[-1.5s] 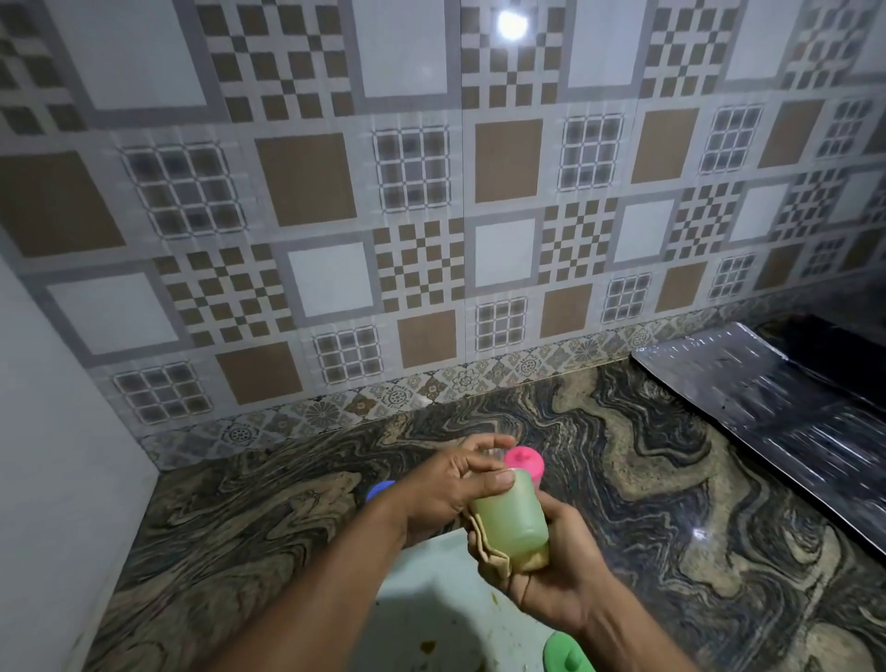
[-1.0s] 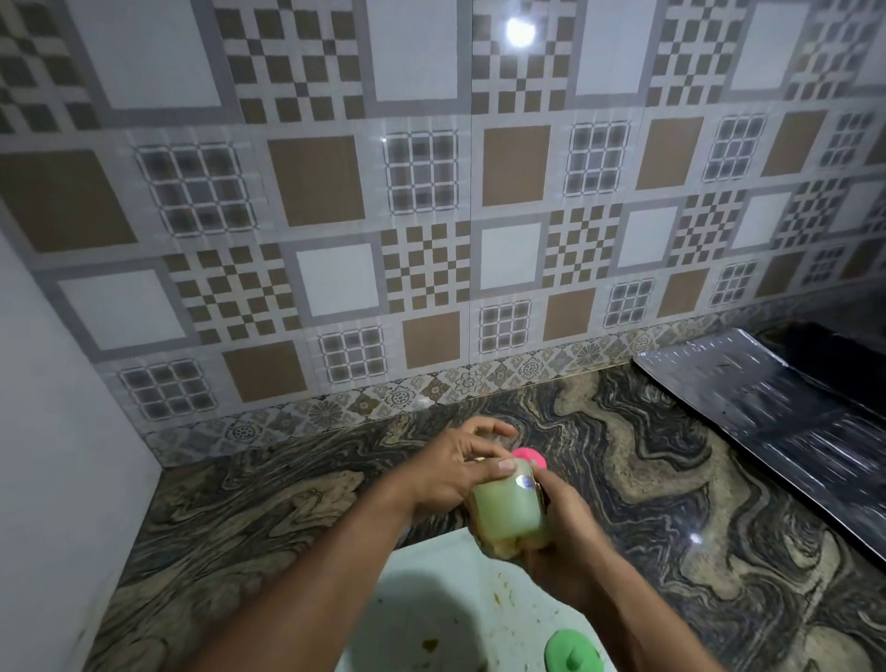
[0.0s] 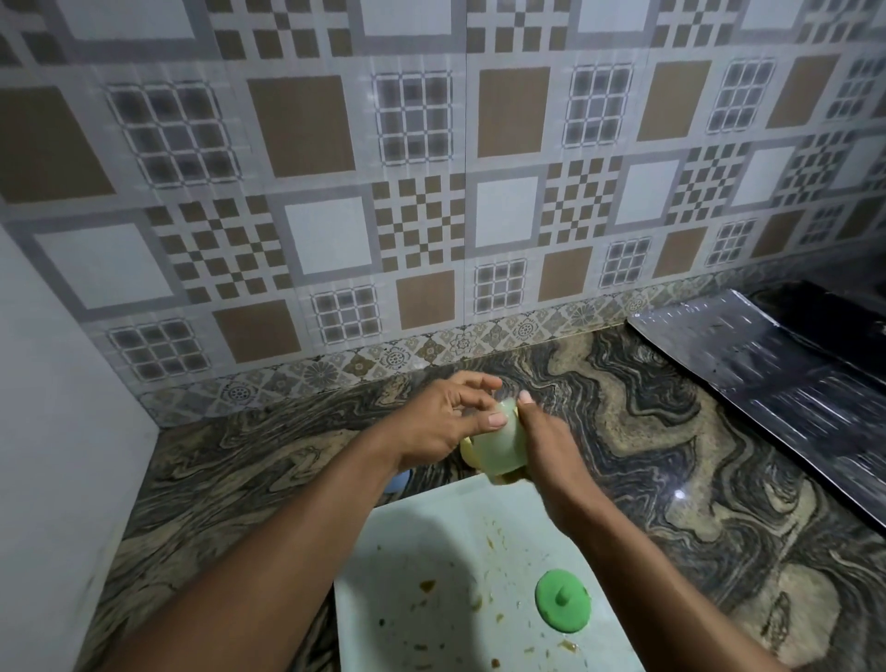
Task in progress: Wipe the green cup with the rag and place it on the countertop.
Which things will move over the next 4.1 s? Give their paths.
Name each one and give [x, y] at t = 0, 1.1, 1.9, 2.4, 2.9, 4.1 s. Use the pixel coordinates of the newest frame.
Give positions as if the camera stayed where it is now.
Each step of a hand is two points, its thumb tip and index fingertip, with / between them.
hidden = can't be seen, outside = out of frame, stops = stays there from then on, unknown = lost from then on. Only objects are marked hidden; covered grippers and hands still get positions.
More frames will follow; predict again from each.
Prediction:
left hand: [505, 418]/[514, 419] [507, 478]/[505, 409] [508, 473]/[503, 412] [508, 476]/[504, 408] [512, 486]/[499, 412] [518, 469]/[494, 413]
right hand: [522, 393]/[493, 416] [526, 415]/[504, 416] stops

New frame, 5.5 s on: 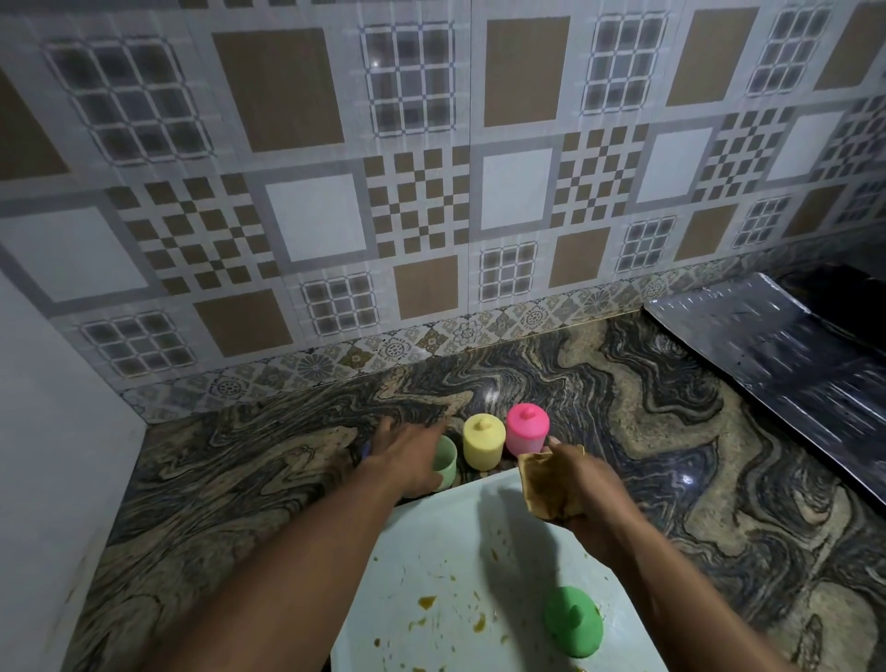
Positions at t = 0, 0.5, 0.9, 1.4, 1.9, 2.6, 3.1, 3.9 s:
green lid with knob: [572, 621] [572, 621] [572, 621] [582, 627] [559, 516] [551, 483] [543, 510] [554, 452]
folded yellow-tan rag: [545, 484] [543, 493] [594, 518] [648, 560] [580, 527] [566, 494] [579, 516] [579, 463]
left hand: [442, 477]/[441, 425] [451, 470]/[445, 410] [522, 501]/[520, 485] [585, 615]/[559, 585] [559, 506]/[544, 504] [553, 478]/[537, 487] [541, 470]/[528, 489] [545, 433]/[551, 448]
right hand: [547, 444]/[529, 461] [547, 451]/[524, 470] [603, 465]/[579, 487] [653, 556]/[643, 557] [607, 566]/[571, 503] [572, 474]/[546, 471] [544, 471]/[548, 466] [574, 432]/[572, 433]

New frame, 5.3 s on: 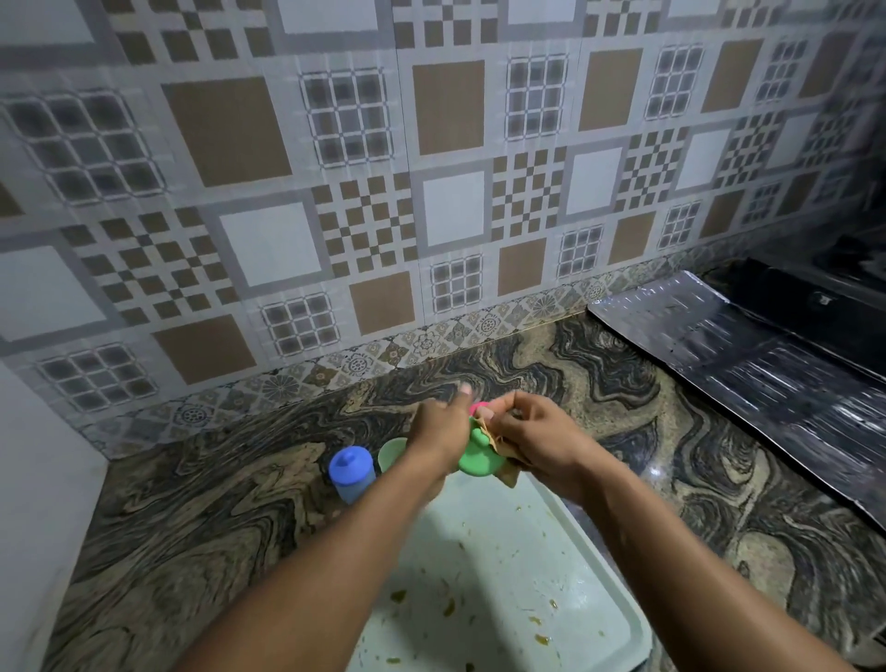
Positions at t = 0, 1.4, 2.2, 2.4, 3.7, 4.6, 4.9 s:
green lid with knob: [479, 452] [480, 454] [470, 434] [460, 453] [398, 443] [403, 451] [404, 452]
folded yellow-tan rag: [501, 452] [509, 457] [493, 439] [480, 452] [472, 487] [461, 492] [455, 493]
left hand: [465, 378]/[477, 423] [475, 388]/[487, 430] [478, 431]/[478, 412] [462, 446]/[462, 432] [398, 438]/[389, 435] [404, 444]/[397, 437] [406, 445]/[396, 437]
right hand: [481, 411]/[486, 417] [485, 419]/[490, 430] [499, 409]/[494, 417] [482, 423]/[478, 436] [472, 454]/[470, 466] [464, 458]/[461, 472] [453, 467]/[435, 480]

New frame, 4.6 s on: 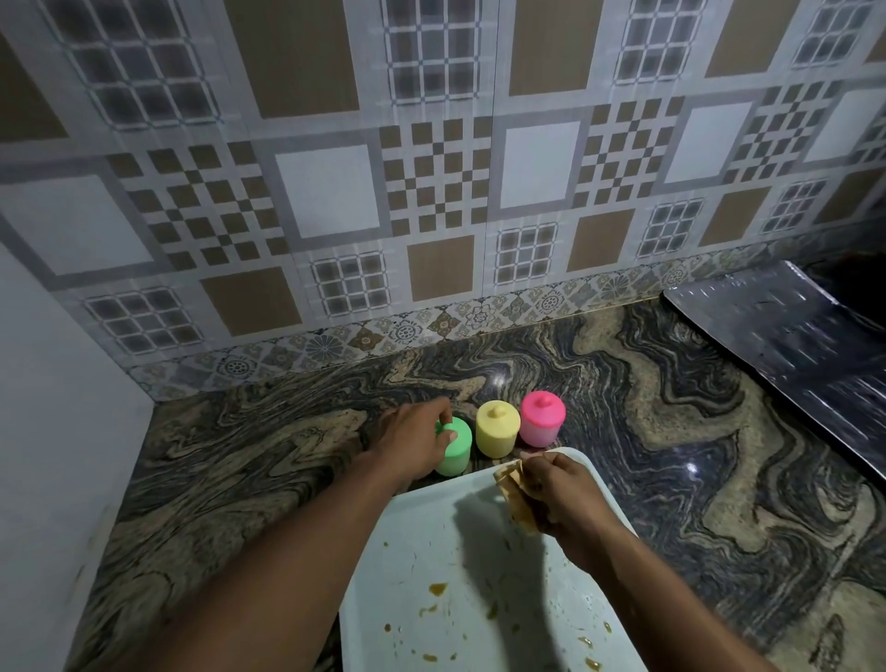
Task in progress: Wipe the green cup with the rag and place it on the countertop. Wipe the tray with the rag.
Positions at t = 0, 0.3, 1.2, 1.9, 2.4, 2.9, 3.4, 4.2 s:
folded yellow-tan rag: [518, 495] [514, 498] [474, 557] [371, 546] outside [404, 535] outside outside
left hand: [456, 430]/[448, 421] [457, 432]/[447, 421] [355, 529]/[332, 563] [345, 546]/[342, 570] [341, 545]/[337, 568] [350, 592]/[335, 613] [347, 598]/[334, 631] [346, 599]/[327, 624]
right hand: [524, 457]/[519, 473] [515, 468]/[492, 479] [484, 547]/[479, 549] [407, 575]/[388, 548] outside [436, 538]/[408, 521] outside outside

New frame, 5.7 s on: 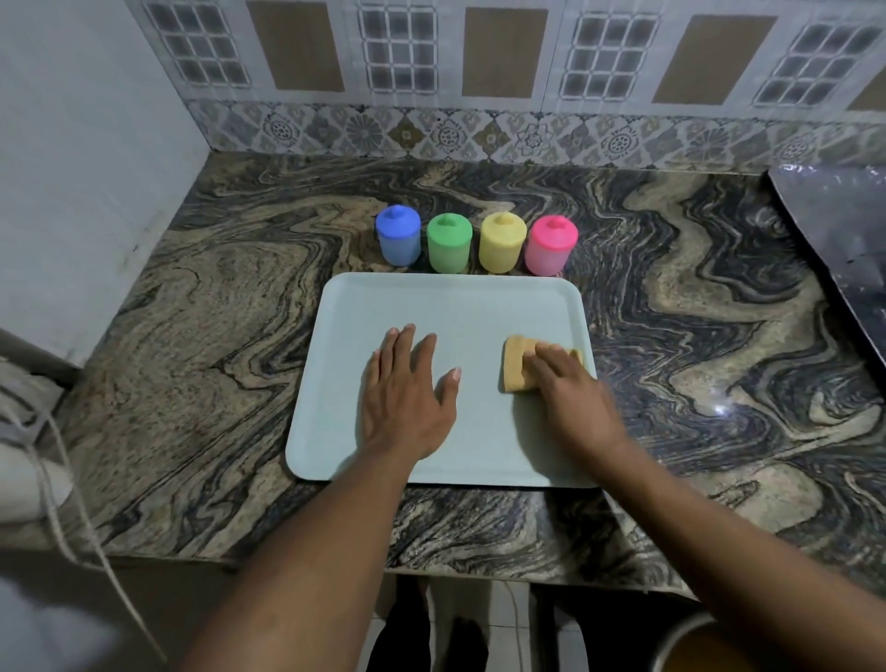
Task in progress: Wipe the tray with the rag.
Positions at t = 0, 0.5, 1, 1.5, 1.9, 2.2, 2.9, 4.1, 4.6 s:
folded yellow-tan rag: [526, 363] [551, 319] [565, 423] [547, 307] [534, 448] [540, 312] [496, 451] [351, 290] [320, 407]
left hand: [450, 369]/[427, 333] [452, 369]/[427, 334] [452, 370]/[426, 334] [451, 369]/[427, 334] [453, 370]/[426, 334] [452, 370]/[427, 334] [449, 362]/[430, 332] [329, 321]/[324, 332] [329, 322]/[323, 330]
right hand: [553, 384]/[535, 359] [592, 339]/[555, 315] [596, 470]/[577, 435] [572, 332]/[555, 314] [566, 515]/[535, 464] [573, 330]/[541, 304] [535, 465]/[498, 436] [363, 320]/[355, 304] [327, 398]/[323, 398]

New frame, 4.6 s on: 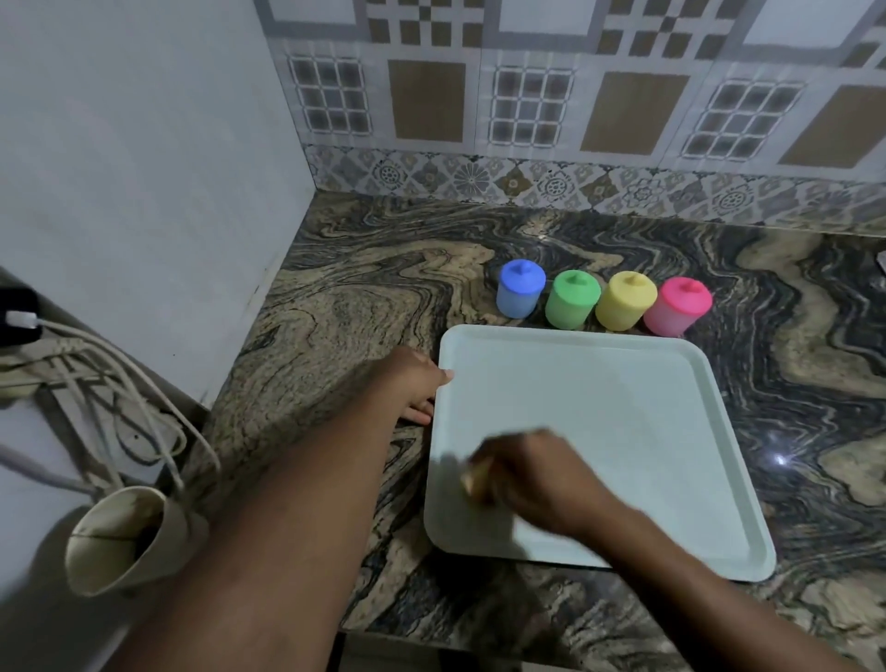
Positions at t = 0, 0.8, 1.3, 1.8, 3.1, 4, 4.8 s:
folded yellow-tan rag: [478, 479] [474, 362] [462, 466] [550, 347] [668, 523] [662, 557] [699, 415]
left hand: [451, 374]/[441, 381] [439, 365]/[437, 382] [442, 361]/[437, 383] [500, 388]/[484, 351] [582, 434]/[565, 399] [430, 478]/[421, 504] [625, 499]/[602, 440]
right hand: [494, 474]/[470, 465] [503, 380]/[478, 365] [473, 514]/[448, 484] [579, 374]/[553, 348] [713, 542]/[661, 514] [696, 582]/[679, 567] [706, 431]/[701, 419]

